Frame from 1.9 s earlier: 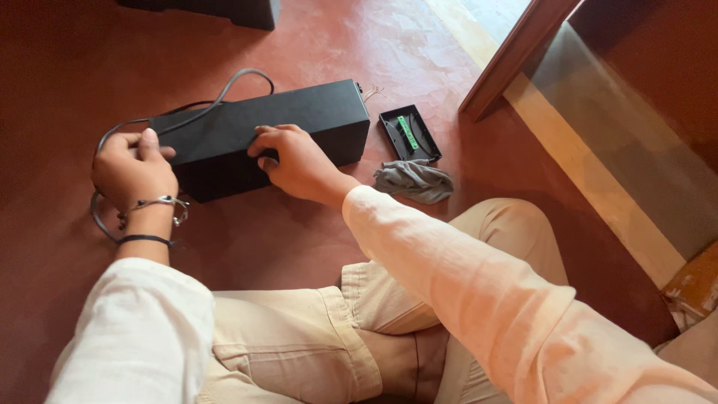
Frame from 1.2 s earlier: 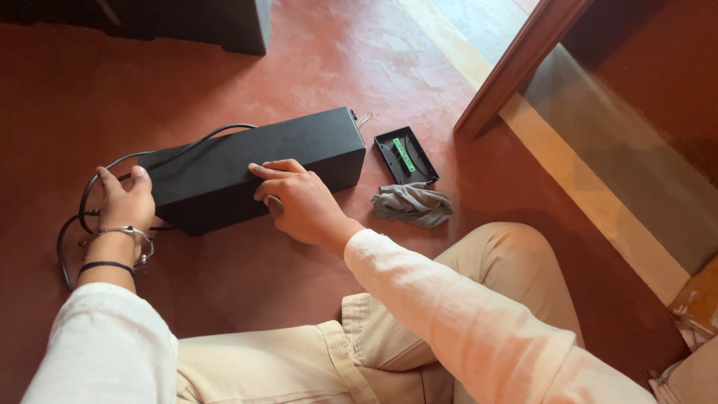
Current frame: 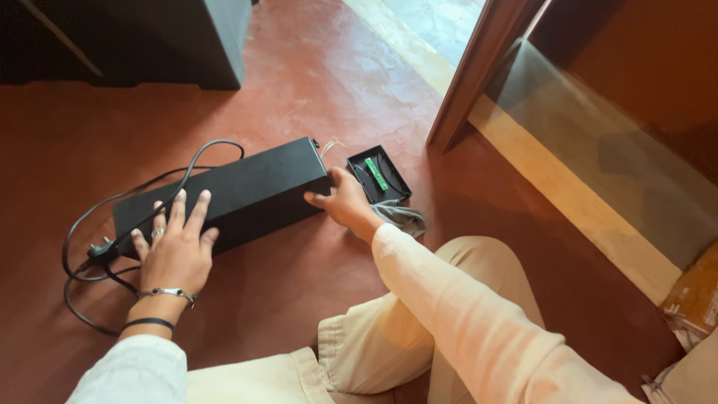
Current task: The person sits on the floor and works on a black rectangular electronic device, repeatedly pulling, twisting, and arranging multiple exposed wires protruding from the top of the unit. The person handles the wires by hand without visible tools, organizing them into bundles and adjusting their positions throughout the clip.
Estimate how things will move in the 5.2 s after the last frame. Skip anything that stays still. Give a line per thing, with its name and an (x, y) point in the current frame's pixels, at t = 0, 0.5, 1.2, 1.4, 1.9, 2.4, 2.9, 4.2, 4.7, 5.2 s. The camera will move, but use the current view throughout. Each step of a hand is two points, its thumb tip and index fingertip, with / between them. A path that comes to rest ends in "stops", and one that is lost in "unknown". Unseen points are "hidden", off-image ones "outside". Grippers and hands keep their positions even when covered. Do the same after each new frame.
black rectangular electronic device: (224, 202) (218, 198) (201, 207) (224, 201) (247, 189) (217, 181) (208, 193) (235, 206) (242, 211) (244, 209)
bundle of thin pale wires: (331, 146) (333, 151) (281, 130) (251, 117) (240, 83) (163, 81) (153, 89) (202, 103) stops
left hand: (215, 232)/(204, 194) (220, 234)/(209, 187) (238, 223)/(177, 197) (238, 218)/(170, 202) (233, 201)/(201, 175) (209, 174)/(150, 155) (155, 167)/(155, 172) (195, 158)/(183, 138) (211, 143)/(195, 136) (204, 127)/(198, 121)
right hand: (308, 198)/(321, 182) (302, 193)/(319, 186) (252, 200)/(266, 175) (230, 199)/(248, 171) (199, 166)/(215, 146) (138, 160)/(157, 154) (170, 141)/(161, 129) (250, 130)/(252, 125) (234, 148)/(223, 131) (245, 142)/(229, 126)

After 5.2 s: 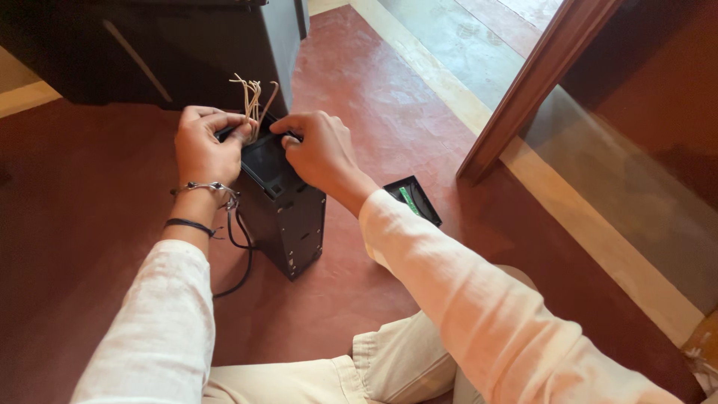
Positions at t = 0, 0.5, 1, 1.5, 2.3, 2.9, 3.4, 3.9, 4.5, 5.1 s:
left hand: (251, 126)/(246, 122) (257, 125)/(254, 116) (244, 116)/(243, 107) (229, 91)/(230, 84) (238, 97)/(205, 61) (230, 91)/(215, 66) (221, 90)/(205, 58) (227, 92)/(234, 87) (189, 97)/(171, 61) (269, 136)/(263, 125)
right hand: (287, 139)/(275, 125) (280, 143)/(283, 132) (256, 119)/(254, 106) (259, 125)/(256, 118) (260, 123)/(260, 116) (260, 124)/(261, 117) (261, 124)/(262, 117) (260, 124)/(259, 115) (268, 116)/(269, 108) (279, 104)/(279, 107)

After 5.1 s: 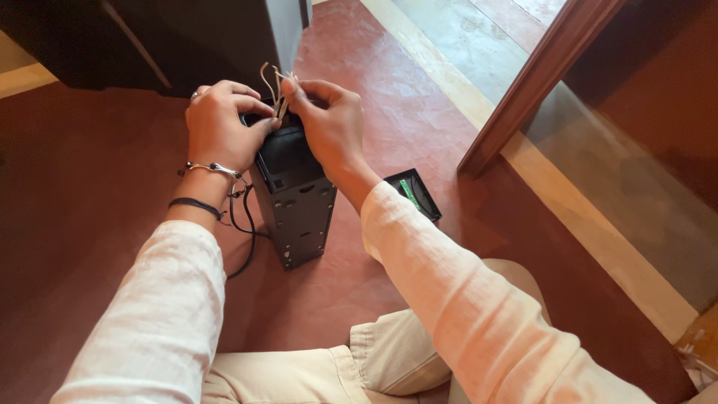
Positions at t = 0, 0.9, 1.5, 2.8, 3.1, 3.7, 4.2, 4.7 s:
left hand: (280, 122)/(273, 110) (266, 107)/(261, 105) (244, 79)/(242, 73) (290, 127)/(282, 101) (285, 116)/(279, 106) (284, 91)/(275, 86) (279, 84)/(272, 75) (277, 96)/(276, 81)
right hand: (291, 88)/(291, 92) (276, 102)/(281, 91) (285, 89)/(288, 83) (307, 90)/(299, 70) (312, 92)/(305, 71) (285, 103)/(281, 95) (274, 96)/(272, 82) (277, 99)/(277, 88)

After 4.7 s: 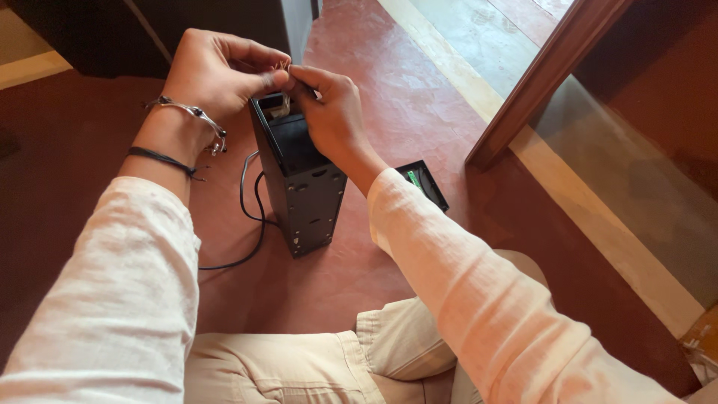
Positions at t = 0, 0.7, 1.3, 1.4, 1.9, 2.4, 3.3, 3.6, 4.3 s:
bundle of thin pale wires: (285, 83) (283, 83) (287, 84) (286, 86) (284, 88) (284, 96) (291, 80) (293, 71) (282, 98)
left hand: (286, 77)/(285, 62) (280, 75)/(274, 56) (271, 60)/(274, 60) (262, 49)/(262, 54) (276, 60)/(279, 58) (288, 62)/(287, 58) (292, 114)/(299, 70) (286, 87)/(287, 48) (277, 78)/(285, 73)
right hand: (285, 81)/(285, 70) (278, 81)/(273, 73) (292, 70)/(289, 67) (294, 71)/(289, 68) (285, 81)/(282, 75) (287, 77)/(280, 72) (298, 79)/(294, 73) (297, 79)/(292, 72) (288, 92)/(285, 87)

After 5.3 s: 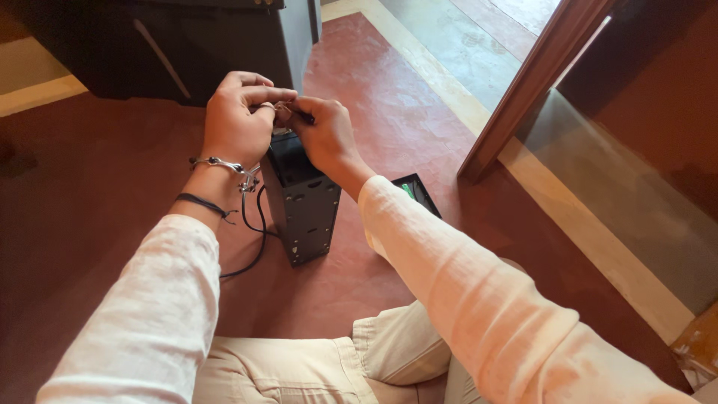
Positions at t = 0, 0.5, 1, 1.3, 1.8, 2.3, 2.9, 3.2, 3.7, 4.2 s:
left hand: (267, 108)/(289, 95) (285, 106)/(282, 91) (279, 122)/(292, 104) (257, 119)/(240, 75) (281, 104)/(283, 91) (281, 105)/(279, 85) (255, 85)/(254, 77) (260, 79)/(263, 65) (248, 74)/(257, 82) (260, 79)/(255, 92)
right hand: (278, 110)/(278, 106) (281, 113)/(278, 106) (290, 115)/(284, 108) (288, 103)/(284, 109) (284, 104)/(285, 108) (291, 102)/(287, 110) (298, 96)/(293, 104) (297, 97)/(291, 105) (288, 97)/(285, 99) (290, 96)/(289, 99)

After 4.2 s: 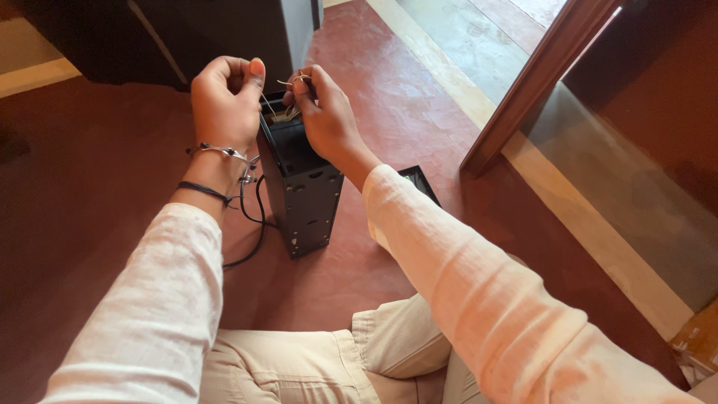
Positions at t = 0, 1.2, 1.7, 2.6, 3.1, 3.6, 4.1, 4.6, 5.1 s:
bundle of thin pale wires: (285, 98) (291, 95) (294, 91) (285, 94) (276, 94) (282, 93) (290, 95) (290, 92) (282, 83)
left hand: (263, 64)/(257, 77) (284, 77)/(284, 77) (282, 89)/(282, 79) (285, 109)/(287, 103) (274, 92)/(271, 89) (269, 53)/(265, 48) (291, 130)/(284, 106) (281, 117)/(277, 109) (276, 102)/(279, 98)
right hand: (294, 82)/(293, 85) (289, 84)/(292, 87) (289, 96)/(289, 92) (303, 105)/(294, 66) (328, 100)/(333, 62) (292, 106)/(291, 94) (309, 72)/(295, 65) (301, 110)/(300, 81) (293, 100)/(294, 92)

